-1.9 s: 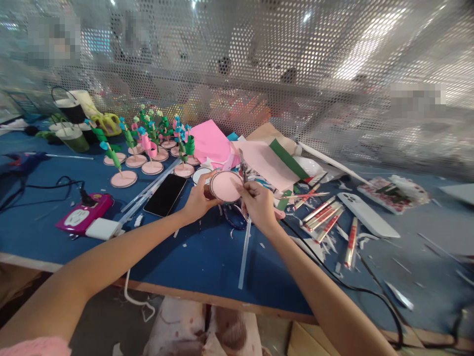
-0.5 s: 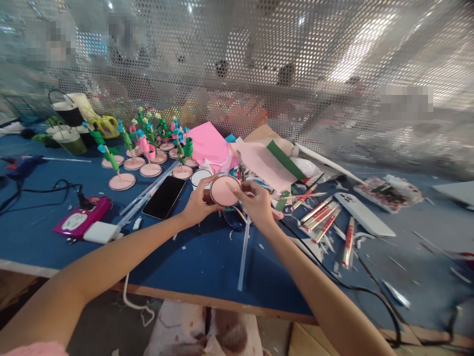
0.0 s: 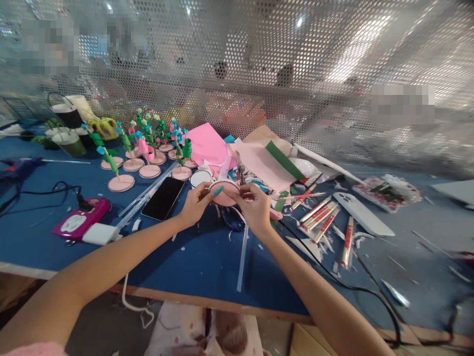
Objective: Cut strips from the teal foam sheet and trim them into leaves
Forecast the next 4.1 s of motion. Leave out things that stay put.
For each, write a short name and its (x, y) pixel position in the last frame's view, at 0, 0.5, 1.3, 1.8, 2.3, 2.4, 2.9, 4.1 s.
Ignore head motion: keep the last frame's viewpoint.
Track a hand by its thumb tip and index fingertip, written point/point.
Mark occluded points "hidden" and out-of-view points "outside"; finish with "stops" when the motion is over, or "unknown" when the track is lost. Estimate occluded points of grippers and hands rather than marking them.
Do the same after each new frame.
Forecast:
left hand: (219, 192)/(216, 191) (219, 191)/(217, 194) (225, 196)/(218, 195) (227, 200)/(220, 194) (226, 211)/(224, 197) (227, 211)/(224, 197) (226, 200)/(221, 194) (223, 195)/(216, 203)
right hand: (230, 189)/(237, 194) (229, 190)/(237, 195) (229, 191)/(239, 198) (229, 191)/(240, 199) (231, 193)/(238, 200) (231, 193)/(238, 200) (224, 198)/(233, 198) (227, 196)/(240, 205)

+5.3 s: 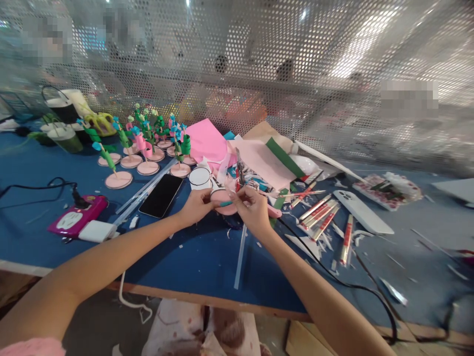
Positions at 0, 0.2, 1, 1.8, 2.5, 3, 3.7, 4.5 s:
pink foam disc with dark ring: (225, 202) (226, 204) (222, 203) (223, 193) (224, 192) (227, 192) (221, 189) (202, 183)
pink glue gun: (273, 211) (273, 211) (273, 211) (273, 211) (273, 211) (273, 211) (273, 211) (263, 206)
left hand: (224, 204)/(216, 205) (224, 206)/(221, 206) (217, 190)/(217, 198) (219, 187)/(213, 195) (224, 199)/(221, 185) (226, 198)/(221, 191) (220, 189)/(216, 190) (196, 180)/(193, 173)
right hand: (229, 194)/(237, 203) (227, 196)/(239, 206) (225, 194)/(236, 208) (226, 194)/(230, 209) (230, 193)/(237, 210) (228, 191)/(232, 206) (239, 187)/(231, 205) (262, 213)/(262, 200)

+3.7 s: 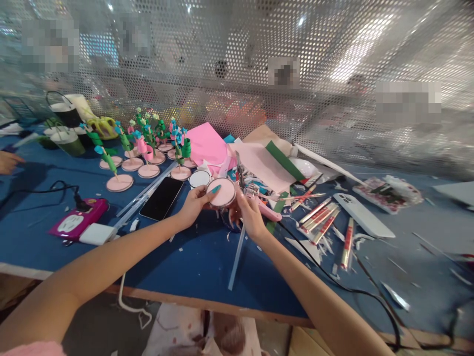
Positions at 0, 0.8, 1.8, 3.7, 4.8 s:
pink foam disc with dark ring: (221, 192) (202, 186) (200, 180) stops
pink glue gun: (268, 211) (262, 209) (285, 195) (307, 211) (307, 211)
left hand: (220, 192)/(216, 193) (196, 183)/(193, 176) (207, 196)/(204, 178) (269, 244)/(307, 222) (210, 162)/(205, 157)
right hand: (238, 190)/(231, 208) (262, 216)/(262, 203) (292, 203)/(296, 198) (278, 187)/(272, 192) (251, 153)/(255, 163)

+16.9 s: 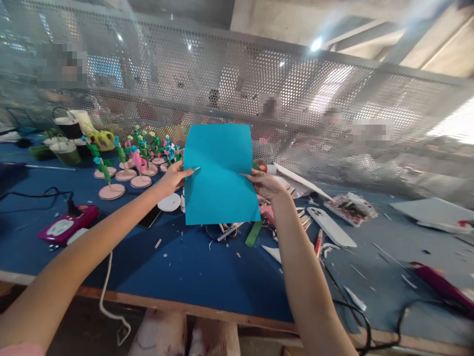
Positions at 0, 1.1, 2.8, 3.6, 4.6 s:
beige foam sheet: hidden hidden (223, 184) (251, 177) (251, 177)
teal foam sheet: (220, 174) (215, 186) (216, 158) (204, 174) (208, 203)
left hand: (196, 169)/(196, 162) (201, 183)/(199, 162) (201, 170)/(196, 160) (185, 185)/(181, 174) (189, 195)/(185, 187)
right hand: (243, 176)/(239, 169) (246, 163)/(235, 171) (255, 158)/(247, 163) (211, 216)/(212, 198) (229, 205)/(229, 199)

